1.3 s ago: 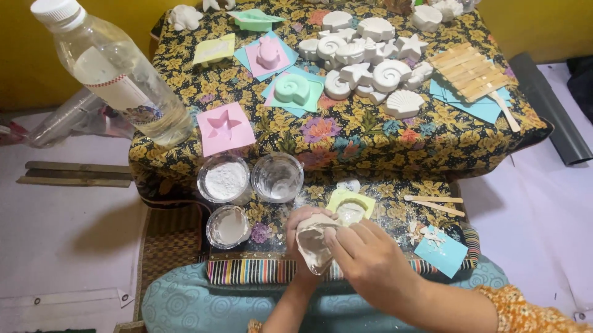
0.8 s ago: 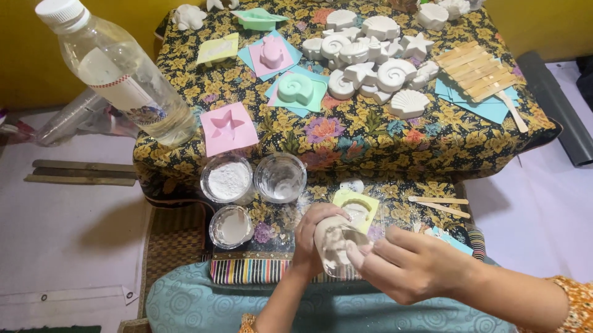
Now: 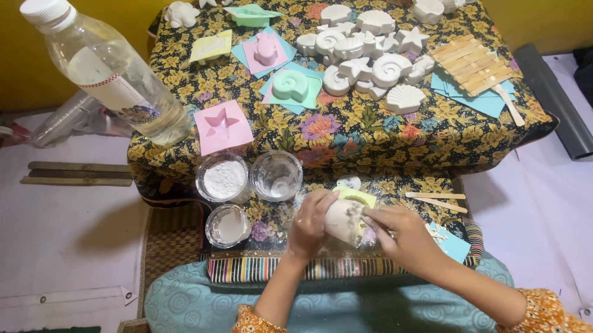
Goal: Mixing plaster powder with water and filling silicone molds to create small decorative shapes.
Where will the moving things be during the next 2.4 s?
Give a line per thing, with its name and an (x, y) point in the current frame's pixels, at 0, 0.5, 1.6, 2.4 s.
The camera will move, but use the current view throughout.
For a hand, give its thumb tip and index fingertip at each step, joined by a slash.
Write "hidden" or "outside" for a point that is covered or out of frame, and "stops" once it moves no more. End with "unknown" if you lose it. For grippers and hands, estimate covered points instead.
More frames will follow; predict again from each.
plaster-coated plastic mixing cup: (346, 222) (347, 218) (306, 216) (307, 214)
plaster-coated wooden stirring stick: (359, 216) (362, 228) (364, 219) (364, 214)
left hand: (344, 206)/(335, 190) (330, 198)/(333, 185) (325, 226)/(298, 205) (325, 225)/(297, 202)
right hand: (374, 225)/(365, 214) (369, 235)/(355, 229) (381, 228)/(380, 220) (382, 226)/(387, 225)

